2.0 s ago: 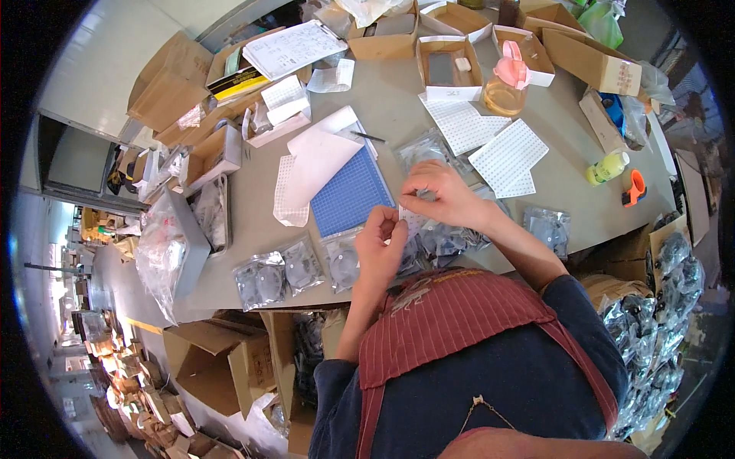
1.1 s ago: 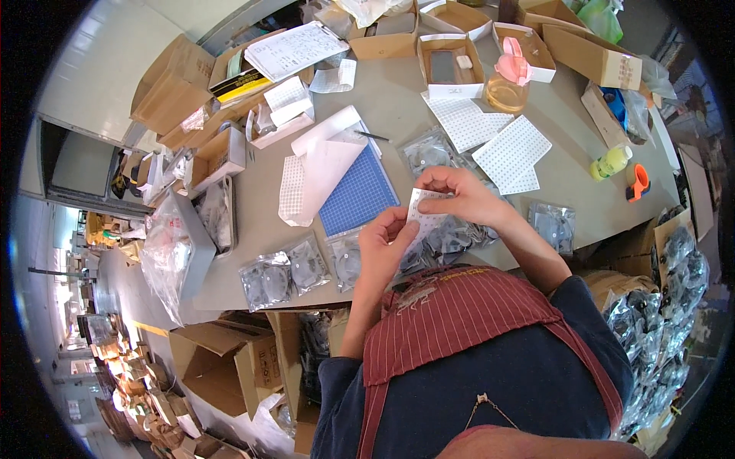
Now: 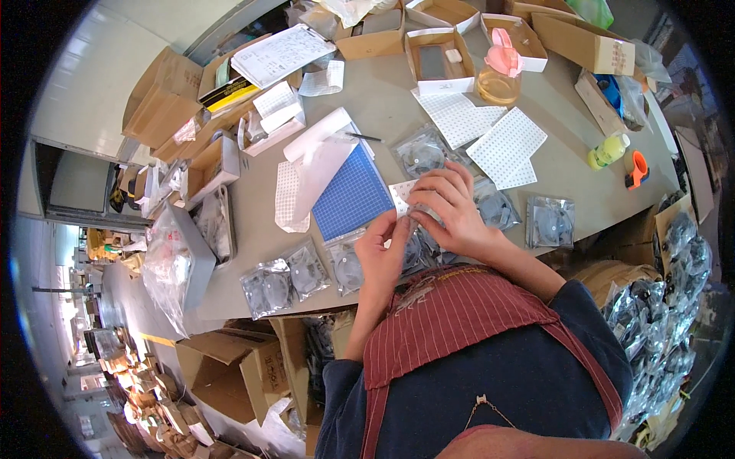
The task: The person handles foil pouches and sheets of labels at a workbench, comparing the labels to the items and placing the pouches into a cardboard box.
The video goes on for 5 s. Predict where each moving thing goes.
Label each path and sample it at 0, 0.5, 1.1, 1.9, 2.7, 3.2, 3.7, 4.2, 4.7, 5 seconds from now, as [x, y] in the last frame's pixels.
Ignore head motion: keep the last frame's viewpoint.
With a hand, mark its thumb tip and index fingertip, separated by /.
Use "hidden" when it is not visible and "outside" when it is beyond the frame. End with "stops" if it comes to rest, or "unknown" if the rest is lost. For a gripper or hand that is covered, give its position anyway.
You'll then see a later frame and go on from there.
white label sheet: [408, 196] [412, 197] [409, 198] [412, 200] [358, 220] [369, 213] [352, 220] [370, 227] [378, 226] [388, 230]
left hand: [405, 221]/[404, 210] [407, 226]/[404, 213] [410, 224]/[407, 212] [412, 226]/[411, 213] [344, 238]/[341, 222] [353, 233]/[351, 217] [342, 240]/[338, 226] [360, 242]/[355, 227] [365, 244]/[361, 228] [374, 243]/[370, 226]
right hand: [419, 213]/[417, 201] [421, 215]/[422, 205] [423, 214]/[419, 201] [422, 213]/[413, 198] [563, 208]/[570, 191] [565, 210]/[567, 195] [569, 205]/[575, 187] [492, 202]/[495, 200] [495, 204]/[497, 197] [477, 194]/[478, 185]

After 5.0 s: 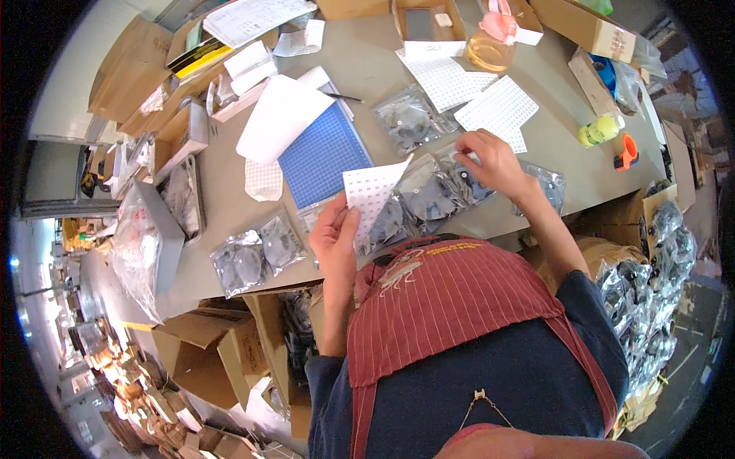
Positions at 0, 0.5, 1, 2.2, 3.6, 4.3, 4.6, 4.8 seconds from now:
white label sheet: [370, 196] [367, 222] [337, 235] [366, 267] [327, 242] [297, 286] [300, 293] [302, 298]
left hand: [354, 211]/[348, 192] [365, 235]/[360, 207] [347, 252]/[357, 232] [353, 261]/[348, 248] [311, 239]/[305, 233] [281, 287]/[276, 283] unknown
right hand: [465, 160]/[467, 151] [381, 229]/[357, 189] [371, 240]/[342, 205] [378, 256]/[383, 247] [421, 192]/[422, 188] [402, 198]/[401, 192] [394, 208]/[381, 198] [369, 210]/[355, 201]

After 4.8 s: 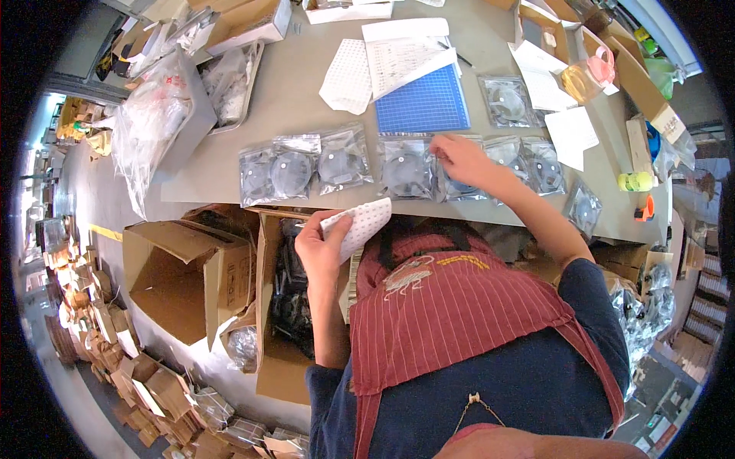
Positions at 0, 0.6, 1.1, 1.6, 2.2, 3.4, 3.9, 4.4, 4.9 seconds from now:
white label sheet: [362, 223] [361, 225] [351, 228] [343, 232] [322, 239] [330, 229] [408, 197] [487, 183] [493, 146]
left hand: [346, 217]/[342, 212] [343, 224]/[341, 215] [343, 225]/[342, 215] [326, 223]/[327, 213] [306, 235]/[308, 228] [308, 232]/[309, 226] [398, 184]/[394, 181] [474, 160]/[472, 160] [477, 137]/[475, 138]
right hand: [450, 162]/[440, 148] [405, 162]/[399, 147] [361, 213]/[352, 206] [351, 190]/[346, 185] [314, 156]/[307, 153] [301, 201]/[296, 194] [422, 182]/[412, 167] [500, 168]/[497, 151] [525, 137]/[523, 122]

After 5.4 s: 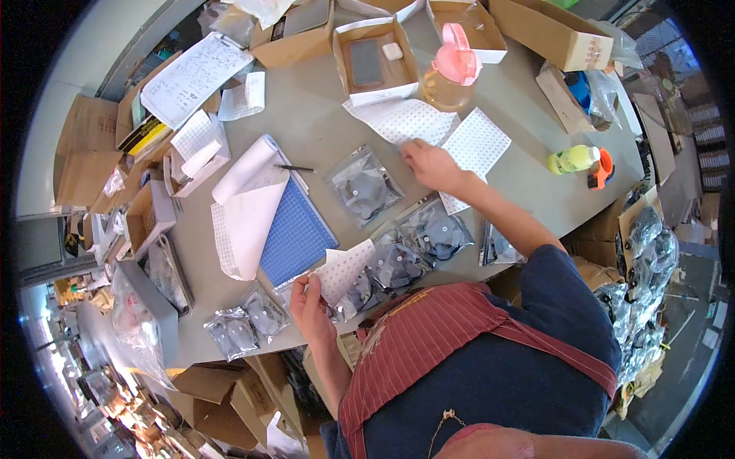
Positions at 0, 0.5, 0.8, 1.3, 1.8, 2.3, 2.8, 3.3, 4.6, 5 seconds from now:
white label sheet: [343, 269] [344, 256] [348, 259] [342, 256] [327, 248] [330, 248] [330, 249] [315, 261] [365, 303] [410, 280]
white label sheet: [459, 196] [459, 196] [459, 196] [453, 189] [439, 165] [422, 193] stops
left hand: [309, 278]/[313, 277] [317, 268]/[321, 266] [321, 268]/[325, 267] [318, 271]/[324, 270] [306, 270]/[312, 268] [304, 271]/[310, 269] [302, 271]/[307, 269] [289, 290]/[293, 284] [291, 358]/[282, 346] [259, 329]/[227, 345]
right hand: [412, 161]/[408, 155] [401, 152]/[401, 149] [370, 187]/[370, 182] [399, 190]/[407, 183] [426, 173]/[421, 139] [411, 149]/[413, 139] [387, 147]/[383, 140] [395, 146]/[401, 136] [389, 293]/[363, 267] [425, 272]/[406, 231]

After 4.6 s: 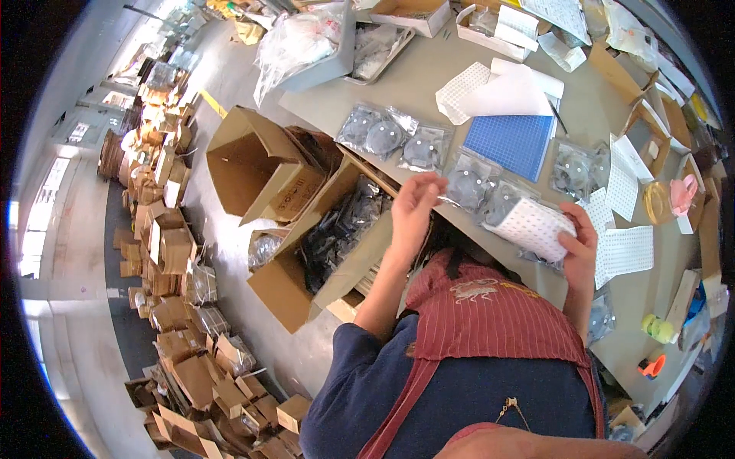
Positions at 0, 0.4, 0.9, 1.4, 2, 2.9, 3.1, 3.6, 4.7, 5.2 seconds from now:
white label sheet: [534, 227] [557, 256] [502, 215] [513, 187] [507, 176] [557, 221] [553, 274] [550, 319] [565, 300] [559, 314]
pair of foil pouches: [374, 130] [376, 131] [382, 130] [296, 129] [319, 143] hidden hidden hidden hidden hidden
foil pouch: [425, 149] [425, 149] [425, 149] [425, 149] [425, 149] [425, 149] [440, 151] [428, 140] [457, 149] [476, 179]
foil pouch: [469, 182] [469, 182] [469, 182] [469, 182] [469, 182] [469, 182] [469, 182] [469, 182] [469, 182] [474, 199]
left hand: [436, 188]/[437, 175] [394, 155]/[352, 133] [387, 147]/[351, 129] [297, 141]/[298, 140] [316, 154]/[321, 151] [424, 153]/[405, 129] [433, 152]/[420, 133] [401, 127]/[403, 128] [456, 169]/[444, 145] [461, 192]/[461, 169]
right hand: [562, 240]/[562, 208] [584, 258]/[588, 229] [527, 213]/[538, 192] [537, 176]/[537, 152] [521, 167]/[520, 145] [584, 219]/[594, 193] [587, 285]/[602, 264] [579, 338]/[598, 316] [595, 316]/[604, 305] [584, 334]/[596, 325]

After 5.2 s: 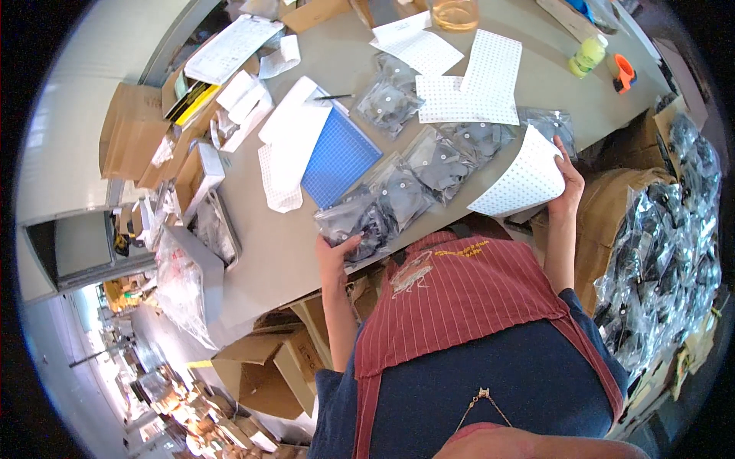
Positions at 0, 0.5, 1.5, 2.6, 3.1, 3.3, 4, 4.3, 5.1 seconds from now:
white label sheet: [525, 179] [532, 189] [501, 178] [522, 173] [513, 185] [524, 190] [547, 202] [558, 222] [496, 200]
foil pouch: [348, 220] [414, 194] [435, 174] [243, 369] hidden hidden hidden hidden hidden
foil pouch: [370, 226] [409, 215] [432, 193] hidden hidden hidden hidden hidden hidden
foil pouch: [400, 192] [413, 205] [440, 192] hidden hidden hidden hidden hidden hidden
foil pouch: [439, 163] [439, 163] [447, 187] hidden hidden hidden hidden hidden hidden
foil pouch: [482, 139] [482, 139] [482, 139] [482, 139] [482, 139] [482, 134] [466, 172] [470, 177] [445, 184]
foil pouch: [548, 130] [548, 130] [548, 130] [548, 130] [548, 130] [548, 130] [548, 135] [521, 153] [449, 137]
left hand: [358, 236]/[339, 223] [402, 217]/[384, 177] [426, 193]/[412, 162] [249, 354]/[256, 341] [439, 172]/[436, 163] [486, 159]/[482, 134] [445, 177]/[430, 164] [460, 187]/[437, 166] [440, 145]/[436, 165]
right hand: [558, 159]/[555, 138] [566, 174]/[565, 148] [523, 168]/[515, 142] [544, 156]/[530, 133] [542, 182]/[530, 146] [552, 192]/[541, 153] [553, 161]/[557, 176] [544, 177]/[542, 180] [459, 189]/[464, 190]

